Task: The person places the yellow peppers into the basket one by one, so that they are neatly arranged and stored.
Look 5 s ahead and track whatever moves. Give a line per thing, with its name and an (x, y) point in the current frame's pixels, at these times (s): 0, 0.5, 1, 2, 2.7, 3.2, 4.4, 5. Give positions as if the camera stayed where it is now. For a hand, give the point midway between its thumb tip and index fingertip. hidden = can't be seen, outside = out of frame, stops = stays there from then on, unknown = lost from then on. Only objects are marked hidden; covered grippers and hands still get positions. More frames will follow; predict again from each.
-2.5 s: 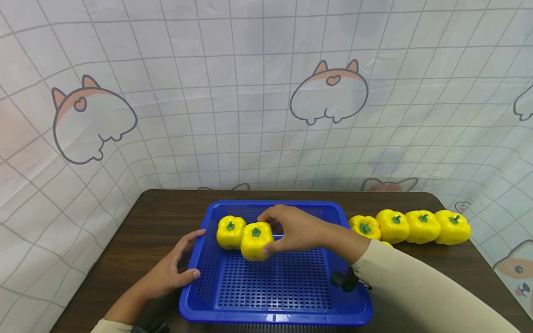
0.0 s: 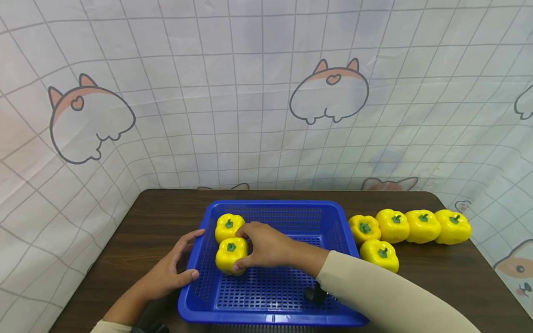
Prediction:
right hand: (236, 249) (234, 251) (234, 250) (233, 251) (232, 247) (245, 239) (293, 224) (314, 227)

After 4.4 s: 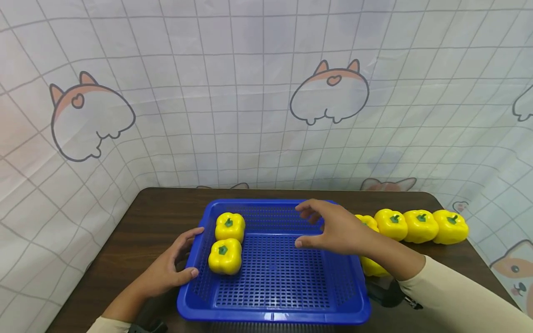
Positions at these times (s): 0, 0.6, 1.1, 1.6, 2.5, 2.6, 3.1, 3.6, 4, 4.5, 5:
yellow bell pepper: (372, 266) (372, 266) (372, 266) (372, 266) (372, 266) (372, 266) (374, 256) (376, 256) (380, 244) (376, 230) (355, 231)
right hand: (293, 224) (313, 227) (333, 227) (356, 231) (375, 243) (375, 245) (376, 249) (378, 249) (383, 238) (380, 226) (362, 226)

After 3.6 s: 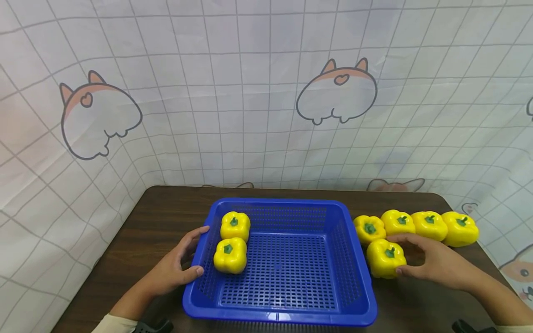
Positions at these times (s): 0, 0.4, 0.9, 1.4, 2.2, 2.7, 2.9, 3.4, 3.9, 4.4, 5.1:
yellow bell pepper: (386, 258) (389, 246) (386, 231) (366, 232) (335, 244) (319, 250) (310, 253) (294, 260) (279, 267) (270, 275) (250, 282)
right hand: (385, 250) (390, 239) (388, 227) (369, 227) (338, 239) (320, 246) (312, 250) (295, 255) (281, 262) (272, 269) (253, 275)

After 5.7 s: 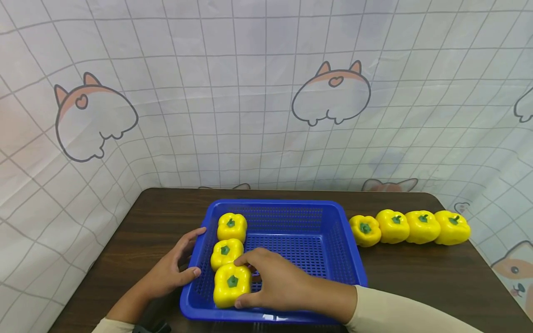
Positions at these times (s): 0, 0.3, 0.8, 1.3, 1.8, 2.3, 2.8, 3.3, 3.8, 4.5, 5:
yellow bell pepper: (232, 286) (227, 287) (222, 288) stops
right hand: (236, 279) (231, 279) (226, 279) (226, 283) (229, 279) (232, 279) (256, 273) (284, 264) (320, 245) (358, 228) (384, 218)

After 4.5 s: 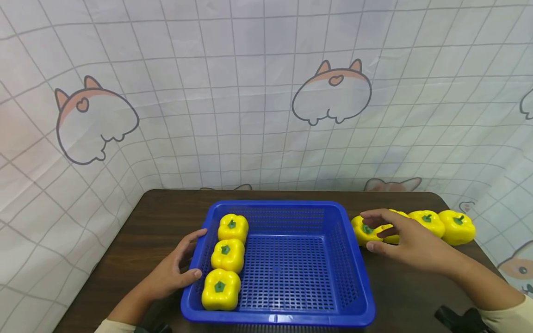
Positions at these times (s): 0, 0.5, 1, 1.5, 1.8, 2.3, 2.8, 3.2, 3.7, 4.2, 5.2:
yellow bell pepper: (458, 227) (458, 227) (458, 227) (458, 227) (458, 227) (458, 227) (458, 227) (457, 231) (465, 232) (477, 219) (444, 198)
right hand: (360, 228) (387, 218) (406, 214) (424, 210) (436, 209) (447, 211) (450, 218) (451, 222) (460, 222) (472, 210) (439, 189)

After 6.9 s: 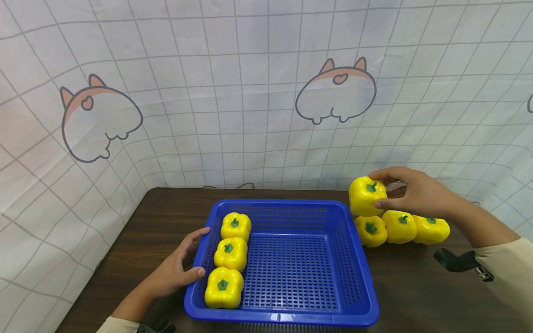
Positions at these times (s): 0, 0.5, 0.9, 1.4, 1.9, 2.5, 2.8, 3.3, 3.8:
yellow bell pepper: (367, 197) (350, 198) (337, 199) (326, 202) (313, 204) (302, 204) (296, 206) (286, 211) (275, 217)
right hand: (367, 191) (351, 191) (337, 193) (326, 196) (313, 198) (302, 199) (296, 200) (285, 206) (276, 211)

